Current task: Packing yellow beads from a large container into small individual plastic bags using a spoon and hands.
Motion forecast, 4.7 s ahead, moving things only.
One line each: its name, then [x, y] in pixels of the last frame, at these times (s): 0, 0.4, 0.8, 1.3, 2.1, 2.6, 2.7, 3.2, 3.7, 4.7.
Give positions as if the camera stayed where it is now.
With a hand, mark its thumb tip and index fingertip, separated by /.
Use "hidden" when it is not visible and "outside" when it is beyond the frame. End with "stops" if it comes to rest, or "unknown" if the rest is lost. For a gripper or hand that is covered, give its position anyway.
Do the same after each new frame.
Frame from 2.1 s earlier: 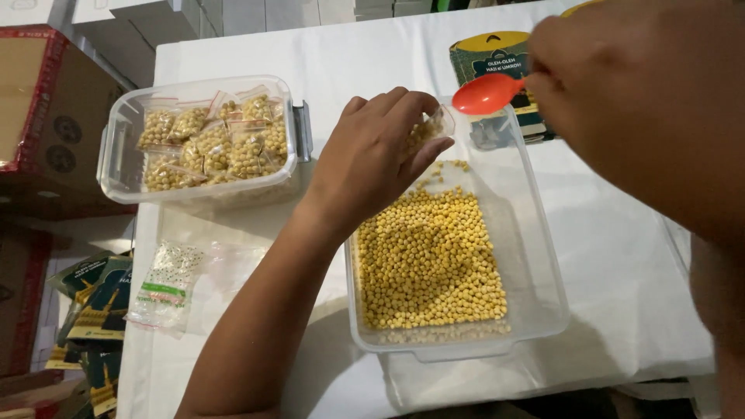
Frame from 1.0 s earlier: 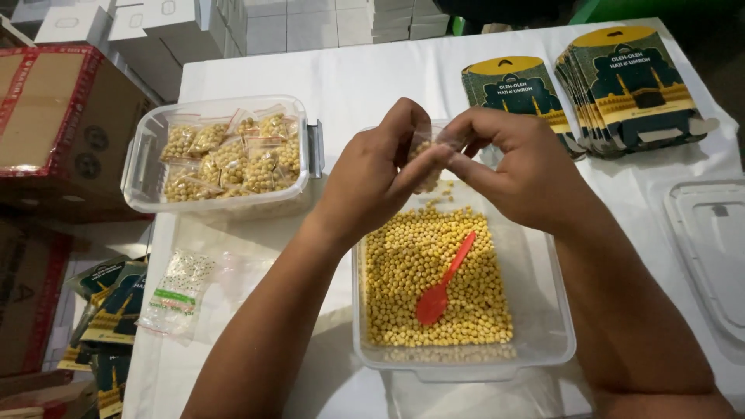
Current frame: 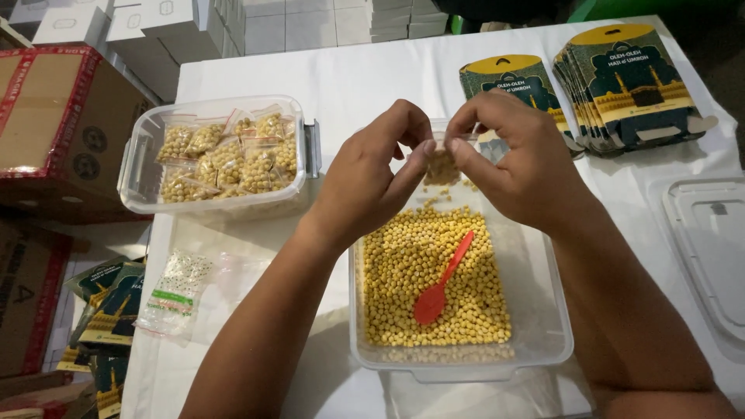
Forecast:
small clear zip bag: [440, 163] [441, 162] [428, 151] [400, 116] [290, 123] [230, 127] stops
small clear zip bag: hidden hidden hidden hidden hidden hidden [238, 295] [228, 238] [436, 124] [438, 138]
left hand: [431, 146]/[425, 142] [432, 154]/[426, 151] [415, 132]/[411, 135] [418, 127]/[384, 85] [238, 161]/[226, 150] [233, 301]/[231, 302] [236, 301]/[230, 303] [238, 241]/[228, 244] [419, 124]/[423, 97] [444, 133]/[419, 158]
right hand: [453, 141]/[454, 145] [450, 150]/[453, 150] [457, 135]/[462, 141] [426, 139]/[453, 183] [418, 161]/[443, 190] [422, 162]/[452, 193] [424, 163]/[450, 192] [415, 175]/[438, 194] [435, 130]/[444, 139] [431, 149]/[431, 156]

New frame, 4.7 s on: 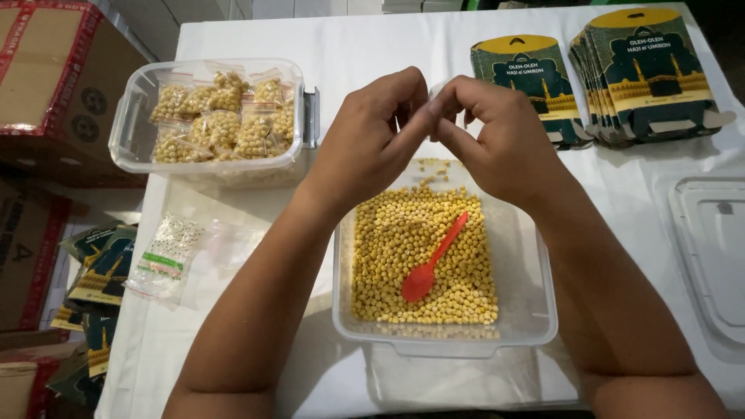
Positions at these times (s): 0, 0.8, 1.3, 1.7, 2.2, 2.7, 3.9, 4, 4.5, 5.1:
red plastic spoon: [432, 262] [432, 262] [432, 262] [432, 262] [432, 262] [432, 262] [422, 281] [437, 251] [538, 151] [535, 128]
small clear zip bag: [438, 107] [441, 115] [445, 108] [448, 101] [450, 117] [432, 112] [435, 115] [435, 115] [450, 132] [443, 142]
left hand: [443, 99]/[416, 127] [434, 131]/[419, 126] [450, 125]/[459, 75] [454, 119]/[453, 64] [457, 131]/[464, 87] [451, 127]/[443, 86] [456, 132]/[445, 84] [456, 134]/[448, 85] [459, 157]/[459, 116] [468, 170]/[467, 124]
right hand: [429, 119]/[429, 127] [450, 115]/[459, 124] [444, 101]/[459, 92] [443, 94]/[454, 102] [441, 96]/[467, 110] [458, 190]/[470, 196] [431, 276]/[443, 286] [447, 247]/[459, 259] [561, 148]/[567, 150] [554, 125]/[568, 123]

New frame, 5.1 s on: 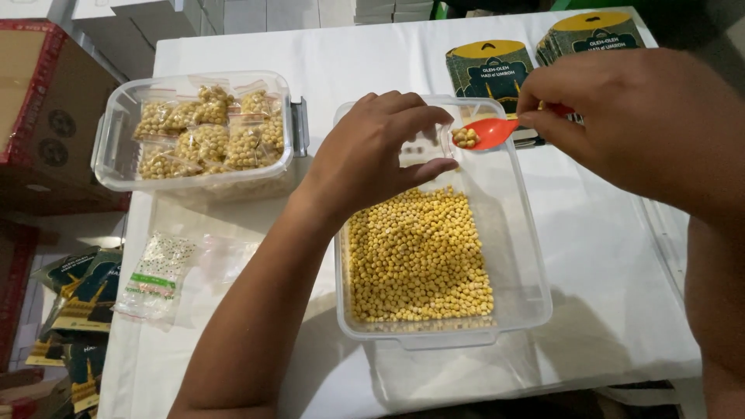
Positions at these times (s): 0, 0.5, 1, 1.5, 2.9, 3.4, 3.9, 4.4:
red plastic spoon: [512, 125] [494, 161] [413, 282] [488, 177] [450, 227] [436, 247] [509, 151] [514, 121]
small clear zip bag: [428, 142] [419, 126] [423, 121] [426, 123] [424, 119] [421, 110] [426, 122] [434, 135]
left hand: [454, 167]/[450, 123] [451, 138]/[440, 103] [449, 135]/[436, 97] [451, 140]/[438, 103] [452, 131]/[439, 96] [442, 119]/[436, 88] [458, 139]/[442, 101] [467, 159]/[458, 111]
right hand: [530, 120]/[542, 118] [525, 147]/[506, 161] [420, 276]/[427, 287] [509, 174]/[494, 173] [475, 228]/[453, 218] [445, 239]/[442, 250] [531, 147]/[521, 142] [534, 114]/[538, 106]

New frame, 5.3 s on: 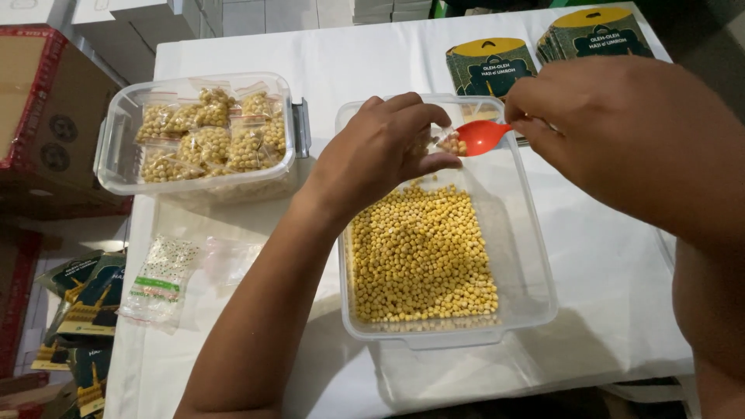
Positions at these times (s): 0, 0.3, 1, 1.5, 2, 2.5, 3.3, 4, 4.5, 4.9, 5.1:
red plastic spoon: [503, 129] [508, 126] [437, 215] [413, 248] [441, 226] [426, 259] [511, 114] [515, 102] [426, 256] [418, 258] [455, 211]
small clear zip bag: [433, 142] [430, 142] [419, 110] [411, 99] [414, 114] [411, 113] [425, 136] [427, 139] [422, 121] [411, 109] [407, 102]
left hand: [459, 168]/[445, 125] [458, 172]/[445, 129] [442, 121]/[424, 97] [430, 110]/[419, 94] [445, 125]/[424, 102] [442, 121]/[427, 100] [455, 159]/[437, 125] [456, 150]/[441, 126] [433, 110]/[427, 108] [426, 102]/[415, 101] [431, 109]/[417, 97]
right hand: [525, 128]/[533, 125] [532, 127]/[545, 124] [455, 219]/[447, 214] [425, 240]/[427, 252] [449, 219]/[450, 228] [441, 252]/[448, 265] [534, 109]/[533, 102] [552, 92]/[562, 116] [450, 258]/[442, 255] [427, 249]/[438, 265] [471, 207]/[477, 216]

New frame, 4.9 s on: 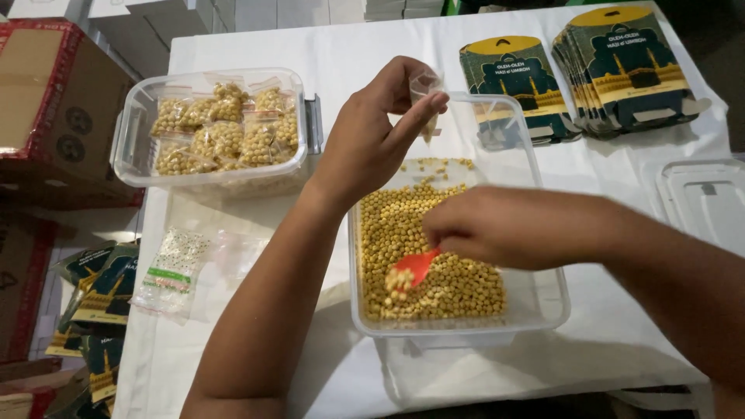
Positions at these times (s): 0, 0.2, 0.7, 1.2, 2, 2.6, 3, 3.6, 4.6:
red plastic spoon: [430, 256] [469, 210] [546, 112] [535, 115] [441, 246] stops
small clear zip bag: [427, 105] [422, 98] [438, 135] [440, 141] [428, 119] [441, 122] [445, 122] [440, 120] [234, 25]
left hand: [442, 98]/[431, 97] [447, 105]/[433, 93] [468, 156]/[451, 121] [473, 162]/[452, 125] [467, 140]/[425, 107] [440, 100]/[431, 100] [438, 103]/[431, 106] [425, 109]/[427, 107] [241, 18]/[224, 3]
right hand: [438, 247]/[448, 264] [484, 207]/[490, 215] [572, 105]/[569, 103] [552, 111]/[556, 104] [489, 116]/[469, 120] [464, 92]/[468, 96] [462, 95]/[465, 99] [465, 97]/[471, 97] [444, 83]/[448, 114]

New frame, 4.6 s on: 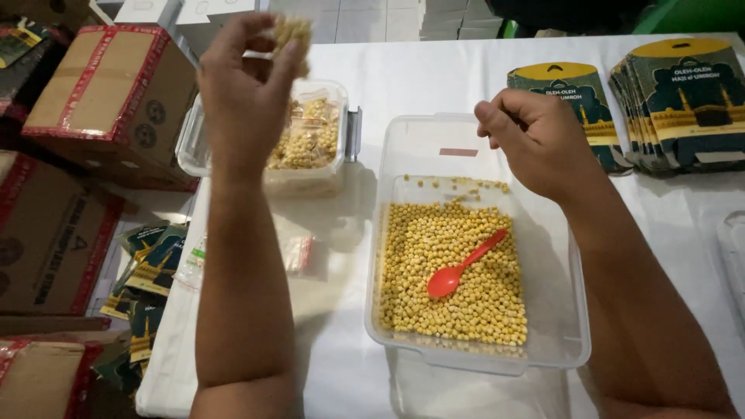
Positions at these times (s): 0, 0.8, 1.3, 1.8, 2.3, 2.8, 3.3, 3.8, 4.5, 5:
small clear zip bag: [292, 42] [286, 110] stops
small clear zip bag: hidden hidden hidden [247, 225] [482, 127] [486, 124] [478, 125] [474, 129] [479, 136] [488, 130]
left hand: [297, 38]/[285, 24] [274, 213]/[281, 197] [268, 272]/[264, 275] [244, 225]/[243, 224] [469, 124]/[480, 111] [496, 136]/[465, 151] [485, 128]/[454, 153] [472, 122]/[465, 138] [469, 145]/[456, 148] [477, 148]/[479, 118]
right hand: [480, 107]/[482, 137] [475, 113]/[482, 140] [478, 113]/[485, 135] [466, 123]/[476, 140] [486, 145]/[493, 147] [489, 132]/[481, 137] [469, 145]/[481, 153] [478, 135]/[479, 146] [495, 140]/[507, 144] [487, 131]/[492, 137]

